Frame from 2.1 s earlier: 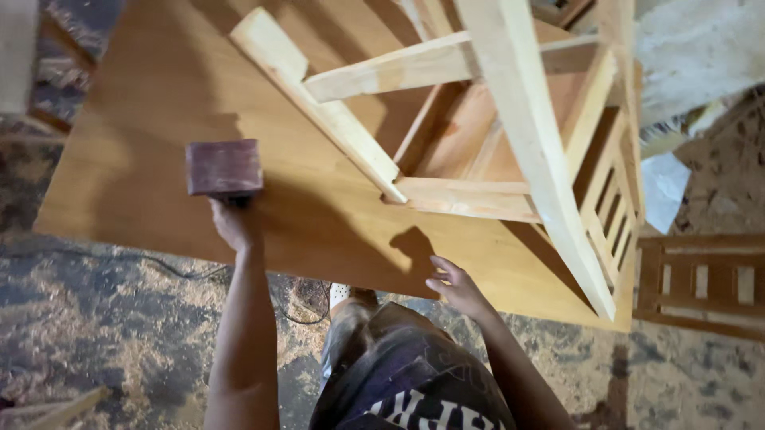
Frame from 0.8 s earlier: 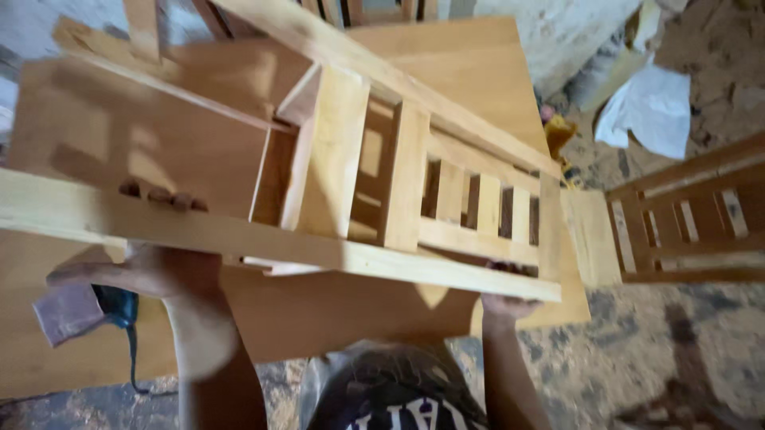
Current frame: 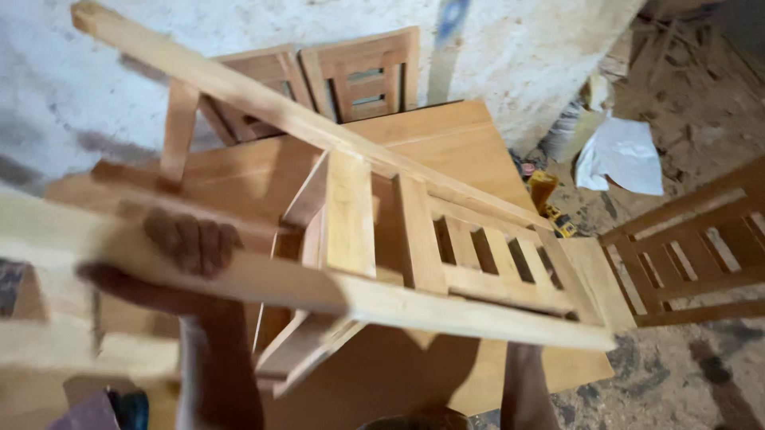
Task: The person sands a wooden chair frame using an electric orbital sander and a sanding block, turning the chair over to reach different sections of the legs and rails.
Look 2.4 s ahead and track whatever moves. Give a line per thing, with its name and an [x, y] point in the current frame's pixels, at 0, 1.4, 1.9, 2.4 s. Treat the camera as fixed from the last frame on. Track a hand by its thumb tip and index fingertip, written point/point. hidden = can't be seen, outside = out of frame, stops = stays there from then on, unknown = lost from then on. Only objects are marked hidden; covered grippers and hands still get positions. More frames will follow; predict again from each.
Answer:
light wooden chair frame: [341, 239] [341, 217] [316, 226] [304, 248]
left hand: [83, 276]/[172, 254] [188, 87]/[218, 73] unknown
right hand: [565, 293]/[544, 274] [617, 222]/[599, 208] [600, 206]/[601, 195] [514, 219]/[524, 210]

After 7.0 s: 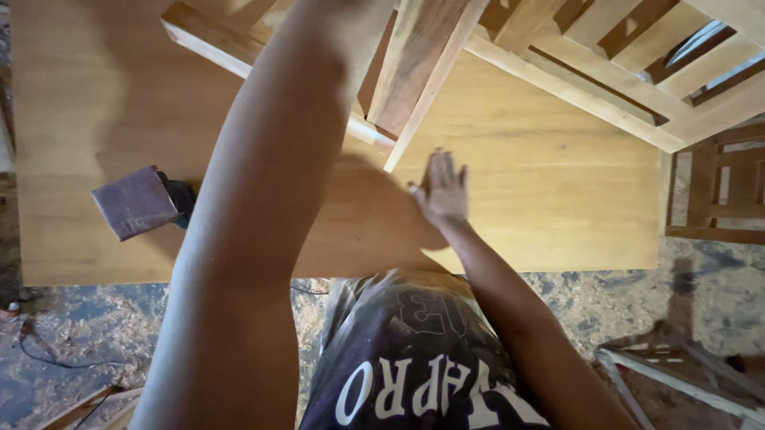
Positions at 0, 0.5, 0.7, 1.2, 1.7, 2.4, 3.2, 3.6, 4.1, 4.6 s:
light wooden chair frame: [424, 60] [424, 60] [424, 60] [424, 60] [424, 60] outside [406, 67] [404, 87] [400, 104] [400, 104]
blue electric sander: [143, 203] [143, 203] [143, 203] [143, 203] [143, 203] [143, 203] [143, 203] [143, 203] [143, 203] outside
right hand: [411, 190]/[434, 156] [446, 215]/[478, 191] [450, 220]/[482, 198] [446, 221]/[478, 199] [473, 221]/[495, 207] [706, 97]/[677, 71] [689, 145]/[662, 111] [684, 146]/[660, 106] [557, 164]/[540, 166] [514, 166]/[503, 168]

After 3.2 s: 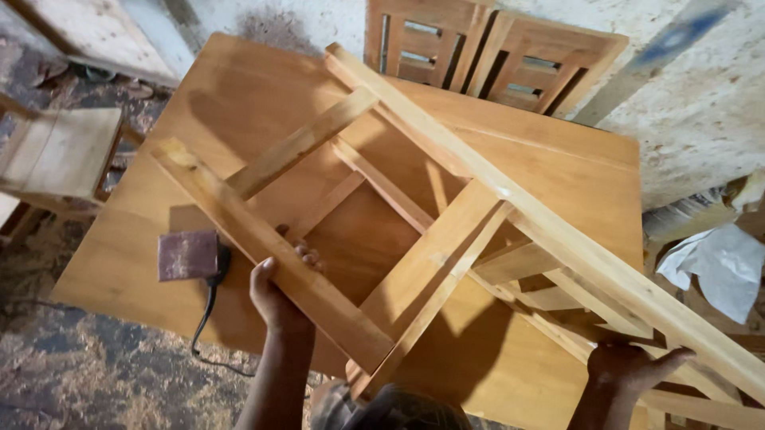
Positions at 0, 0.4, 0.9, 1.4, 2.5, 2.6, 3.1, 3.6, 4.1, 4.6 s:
light wooden chair frame: [436, 257] [433, 260] [429, 261] [429, 261] [429, 261] [429, 261] [429, 261] [429, 261] [425, 273] [437, 274]
blue electric sander: [194, 257] [194, 257] [194, 257] [193, 234] outside outside outside outside outside outside
left hand: [269, 263]/[281, 228] [264, 254]/[289, 237] [231, 260]/[182, 225] [227, 246]/[180, 216] outside/[340, 398] outside/[361, 412] outside outside [355, 405]/[363, 361] [379, 361]/[381, 307]
right hand: [693, 355]/[667, 312] [686, 359]/[663, 309] [569, 340]/[554, 335] [527, 333]/[518, 330] outside/[393, 416] outside/[419, 427] outside outside outside outside

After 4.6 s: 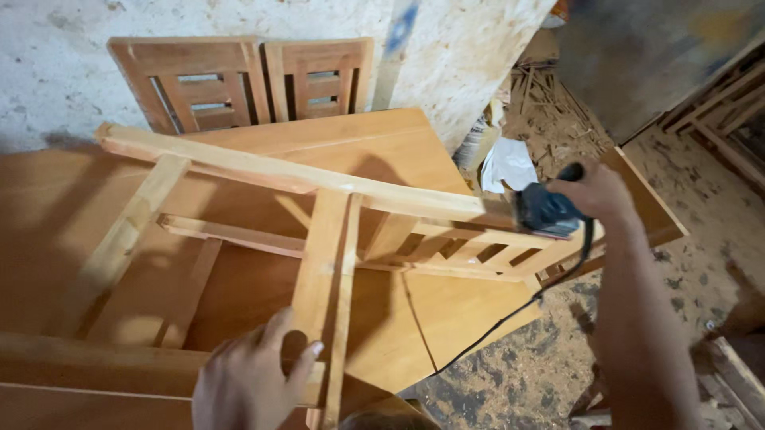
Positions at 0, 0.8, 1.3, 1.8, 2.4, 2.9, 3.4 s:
light wooden chair frame: [323, 269] [304, 274] [298, 277] [293, 281] [319, 285] [322, 256] [318, 253]
blue electric sander: [552, 205] [440, 182] [607, 215] [643, 230] [413, 172] [240, 156] [122, 151]
right hand: [549, 189]/[568, 171] [426, 162]/[449, 126] [600, 201]/[618, 178] [645, 215]/[659, 202] [410, 157]/[419, 133] [228, 133]/[241, 97] [95, 125]/[104, 89]

